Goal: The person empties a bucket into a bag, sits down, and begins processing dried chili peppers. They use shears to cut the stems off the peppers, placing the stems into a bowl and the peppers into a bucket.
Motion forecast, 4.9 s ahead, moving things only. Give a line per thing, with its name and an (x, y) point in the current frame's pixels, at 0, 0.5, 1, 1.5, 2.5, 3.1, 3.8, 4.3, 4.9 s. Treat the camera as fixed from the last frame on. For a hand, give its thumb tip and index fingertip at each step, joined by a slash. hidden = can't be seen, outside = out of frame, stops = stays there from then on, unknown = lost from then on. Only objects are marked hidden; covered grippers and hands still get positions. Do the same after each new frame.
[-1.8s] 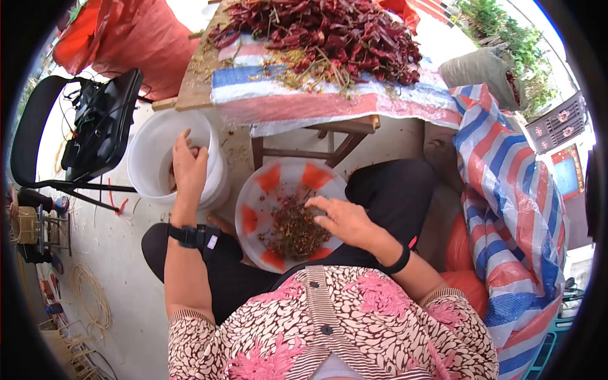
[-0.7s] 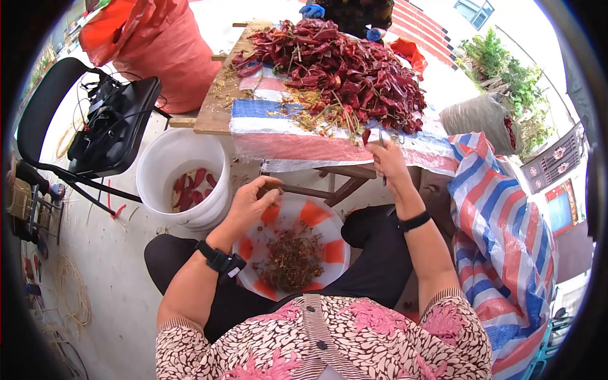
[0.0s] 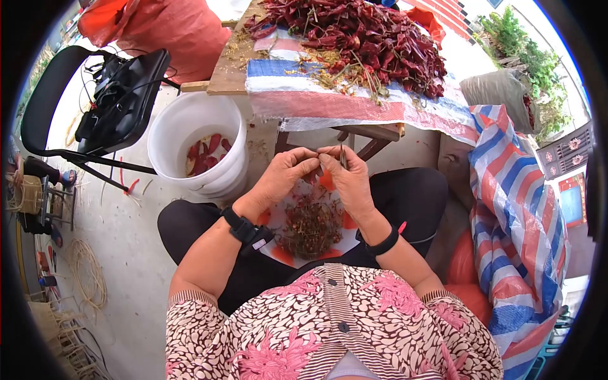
blue-handled shears: (343, 158) (351, 165) (346, 200) (338, 184) (344, 203) (348, 198) (334, 200) (345, 213) (372, 187)
small dried red chili pepper: (316, 167) (319, 178) (316, 184) (316, 176) (328, 188) (320, 189) (323, 199) (320, 209) hidden
left hand: (319, 163)/(322, 162) (322, 179)/(325, 183) (318, 177)/(323, 179) (317, 173)/(317, 174) (330, 190)/(328, 191) (321, 186)/(321, 188) (325, 200)/(328, 199) (319, 212)/(319, 212) (212, 145)/(208, 132)
right hand: (323, 160)/(322, 154) (332, 165)/(332, 169) (335, 203)/(343, 200) (334, 191)/(338, 178) (349, 191)/(338, 203) (340, 205)/(343, 198) (335, 206)/(334, 202) (351, 201)/(341, 218) (356, 191)/(361, 177)

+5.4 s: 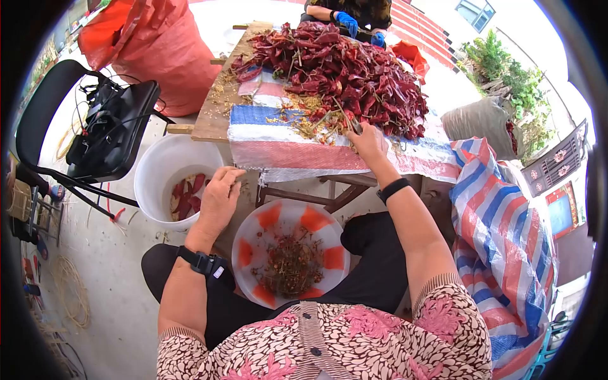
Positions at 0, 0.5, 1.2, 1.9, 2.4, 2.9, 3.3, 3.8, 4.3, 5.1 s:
blue-handled shears: (356, 127) (364, 145) (309, 226) (371, 135) (373, 125) (360, 134) (382, 133) hidden hidden hidden
long-stemmed dried red chili pepper: (349, 123) (347, 128) (283, 208) hidden hidden hidden hidden hidden hidden hidden
forked dry pepper stem: hidden hidden hidden hidden hidden hidden (372, 132) (291, 272) hidden hidden
left hand: (237, 184)/(242, 172) (263, 193)/(269, 185) (277, 206)/(282, 203) (189, 180)/(182, 160) (216, 179)/(216, 164) (225, 184)/(226, 170) (226, 184)/(229, 170) (233, 189)/(236, 176) (236, 191)/(240, 179) (240, 196)/(244, 187)
right hand: (349, 132)/(361, 132) (354, 132)/(341, 136) (296, 224)/(287, 225) (364, 138)/(372, 140) (365, 127)/(371, 127) (353, 140)/(366, 137) (369, 130)/(371, 135) (327, 245)/(330, 224) (336, 134)/(328, 125) (344, 107)/(348, 101)

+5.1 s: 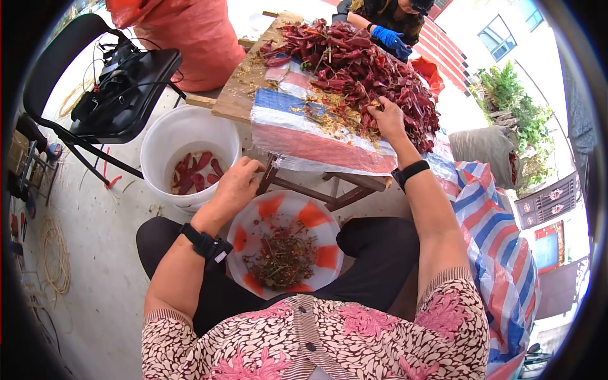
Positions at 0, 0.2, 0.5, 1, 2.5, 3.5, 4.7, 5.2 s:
blue-handled shears: hidden (373, 142) (360, 205) (343, 219) (337, 222) (333, 222) hidden hidden
long-stemmed dried red chili pepper: (372, 107) (356, 144) (334, 207) (312, 207) (299, 203) (302, 213) hidden hidden
left hand: (255, 179)/(260, 169) (256, 180)/(262, 172) (273, 193)/(277, 182) (307, 213)/(311, 205) (298, 200)/(305, 201) (303, 213)/(303, 210) (213, 160)/(203, 153) (240, 152)/(241, 143)
right hand: (368, 110)/(371, 105) (358, 146)/(356, 145) (344, 203)/(344, 203) (329, 216)/(328, 217) (321, 211)/(327, 208) (312, 217)/(315, 213) (349, 119)/(355, 117) (355, 102)/(355, 105)

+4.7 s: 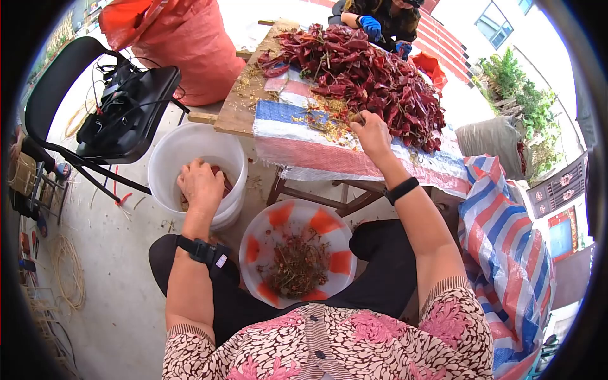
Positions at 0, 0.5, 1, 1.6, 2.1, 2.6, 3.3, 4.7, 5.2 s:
blue-handled shears: hidden hidden (313, 205) hidden hidden (353, 200) hidden hidden hidden
small dried red chili pepper: hidden (362, 107) (299, 179) hidden hidden hidden hidden hidden hidden
long dry pepper stem: hidden hidden hidden hidden (352, 106) (320, 223) hidden hidden hidden
left hand: (219, 176)/(209, 169) (245, 168)/(245, 158) (291, 184)/(301, 176) (203, 167)/(183, 147) (238, 171)/(231, 152) (250, 177)/(248, 160) (249, 181)/(248, 164) (252, 189)/(254, 171) (255, 192)/(257, 178)
right hand: (352, 125)/(359, 122) (357, 107)/(357, 110) (308, 186)/(298, 195) (358, 130)/(360, 123) (363, 123)/(368, 120) (346, 211)/(344, 211) (351, 110)/(347, 103) (318, 129)/(319, 115) (331, 183)/(325, 173)

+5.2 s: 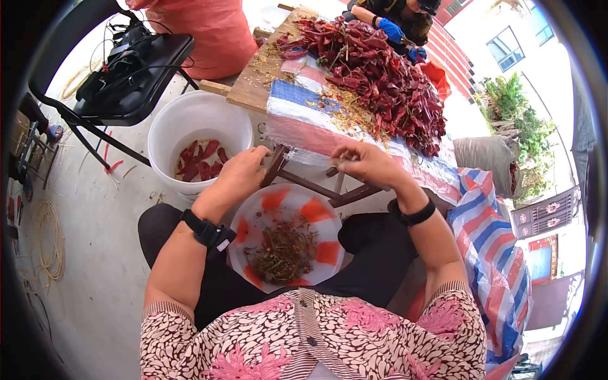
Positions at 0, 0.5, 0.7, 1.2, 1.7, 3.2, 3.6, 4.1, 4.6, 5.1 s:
blue-handled shears: hidden hidden hidden (320, 218) (342, 216) (349, 210) (356, 205) (354, 207) stops
bright red dried chili pepper: hidden (380, 117) (385, 114) (321, 185) (307, 194) (332, 188) (328, 194) (329, 196) (331, 198) (338, 203)
left hand: (262, 168)/(266, 154) (267, 170)/(272, 156) (278, 171)/(280, 161) (320, 188)/(327, 188) (307, 180)/(316, 179) (320, 199)/(339, 171) (330, 201)/(329, 190) (331, 204)/(332, 196) (336, 202)/(336, 207) (344, 211)/(341, 211)
right hand: (340, 168)/(335, 159) (377, 123)/(383, 123) (384, 121)/(391, 126) (312, 201)/(307, 207) (334, 202)/(329, 205) (338, 180)/(334, 185) (345, 192)/(338, 187) (337, 198)/(343, 198) (339, 192)/(342, 194) (348, 189)/(347, 194)

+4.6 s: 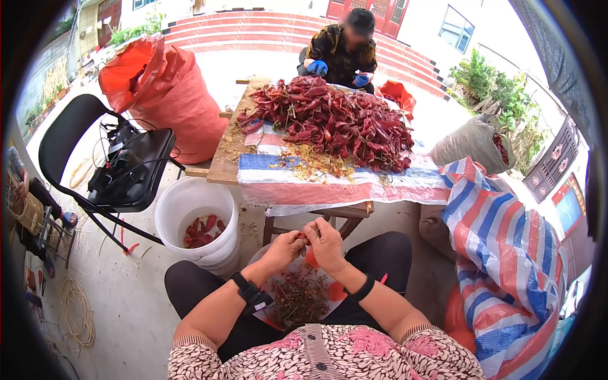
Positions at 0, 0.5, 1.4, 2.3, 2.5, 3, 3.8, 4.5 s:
blue-handled shears: (321, 240) (320, 242) hidden hidden (329, 203) (323, 217) (329, 233) hidden
bright red dried chili pepper: (301, 237) (305, 238) (249, 215) hidden hidden hidden hidden hidden
small dried red chili pepper: hidden hidden hidden (346, 165) (308, 210) (300, 221) (298, 237) hidden
left hand: (306, 239)/(308, 243) (307, 242)/(308, 244) (249, 220)/(247, 214) (270, 217)/(272, 203) (291, 221)/(291, 203) (300, 227)/(306, 220) (294, 238)/(295, 241) (238, 214)/(237, 196)
right hand: (306, 229)/(309, 230) (312, 225)/(313, 229) (313, 261)/(317, 254) (348, 157)/(350, 156) (313, 202)/(313, 201) (306, 217)/(306, 217) (319, 222)/(317, 224) (377, 148)/(377, 140)

